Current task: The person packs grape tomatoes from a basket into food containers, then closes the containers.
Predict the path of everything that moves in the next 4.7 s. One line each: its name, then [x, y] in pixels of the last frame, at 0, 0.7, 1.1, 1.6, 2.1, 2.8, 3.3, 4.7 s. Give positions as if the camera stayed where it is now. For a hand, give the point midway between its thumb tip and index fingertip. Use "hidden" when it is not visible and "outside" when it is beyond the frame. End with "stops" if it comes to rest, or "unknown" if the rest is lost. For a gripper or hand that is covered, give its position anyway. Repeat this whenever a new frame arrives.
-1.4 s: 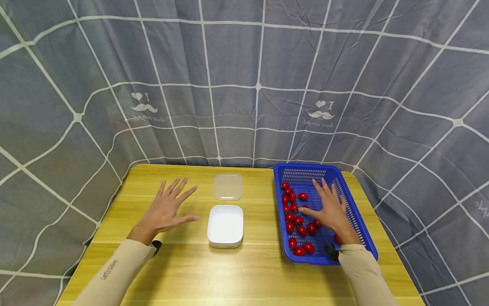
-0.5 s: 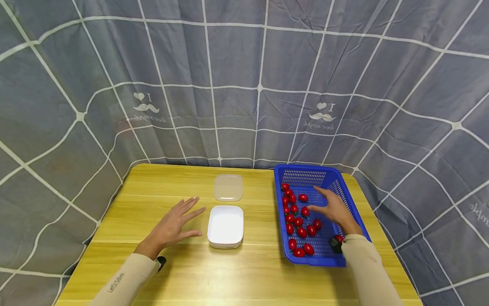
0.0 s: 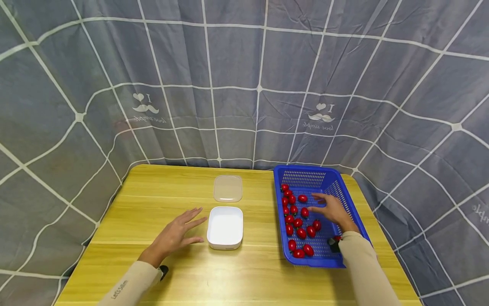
red grape tomato: [305, 212] [305, 212] [305, 212] [305, 212] [305, 212] [303, 211] [302, 210] [297, 200]
right hand: [308, 202] [307, 206] [305, 207] [303, 208] [301, 212] [300, 214] [300, 213] [295, 200]

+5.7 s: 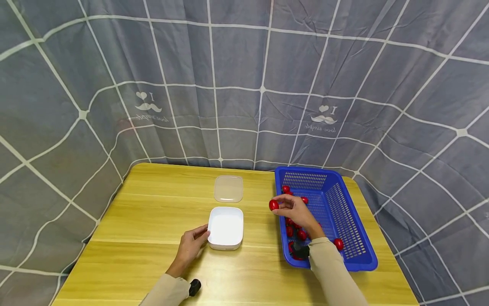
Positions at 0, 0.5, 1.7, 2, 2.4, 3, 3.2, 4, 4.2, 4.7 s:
red grape tomato: [274, 205] [263, 208] [226, 210] [221, 213] [219, 214] [218, 218] stops
right hand: [270, 206] [259, 209] [222, 212] [217, 215] [215, 216] [216, 216] [216, 215] [225, 206] [228, 204] [241, 197]

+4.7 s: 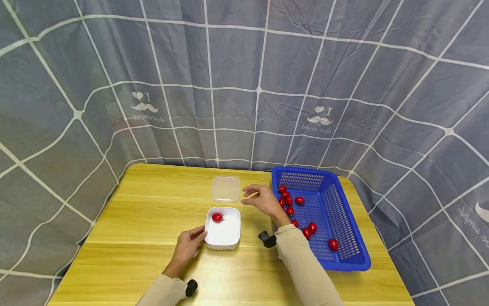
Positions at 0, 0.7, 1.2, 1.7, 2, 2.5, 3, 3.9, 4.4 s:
right hand: [239, 197] [264, 192] [276, 194] [284, 199] [287, 204] [289, 208] stops

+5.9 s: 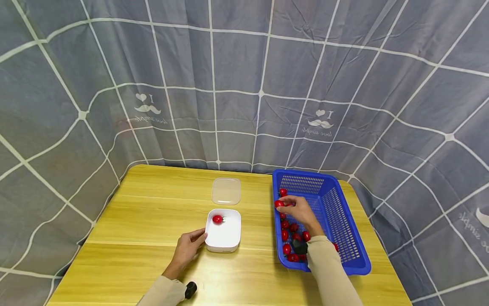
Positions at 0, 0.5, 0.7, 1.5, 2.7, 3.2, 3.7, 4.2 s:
red grape tomato: [279, 204] [269, 205] [265, 206] [247, 206] [232, 212] [233, 229] stops
right hand: [276, 205] [266, 207] [261, 208] [243, 208] [229, 216] [230, 214] [229, 214] [232, 209]

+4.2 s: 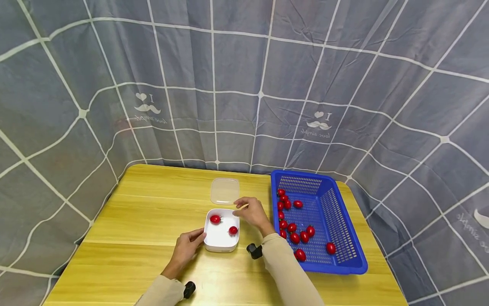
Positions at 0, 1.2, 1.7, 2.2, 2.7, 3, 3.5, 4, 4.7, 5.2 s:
right hand: [231, 210] [259, 197] [273, 197] [282, 202] [284, 209] [283, 212] [280, 215] [278, 218] [278, 216] [278, 212]

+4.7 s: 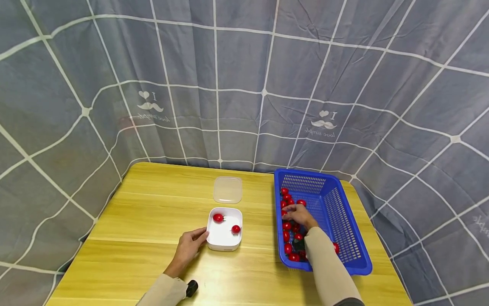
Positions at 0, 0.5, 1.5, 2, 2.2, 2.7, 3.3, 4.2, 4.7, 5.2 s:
red grape tomato: [284, 213] [284, 210] [285, 204] [277, 201] [274, 202] [261, 203] [247, 207] [236, 210] [222, 226] [222, 226]
right hand: [280, 215] [281, 211] [281, 204] [274, 202] [270, 203] [257, 205] [244, 208] [232, 213] [232, 212] [239, 206]

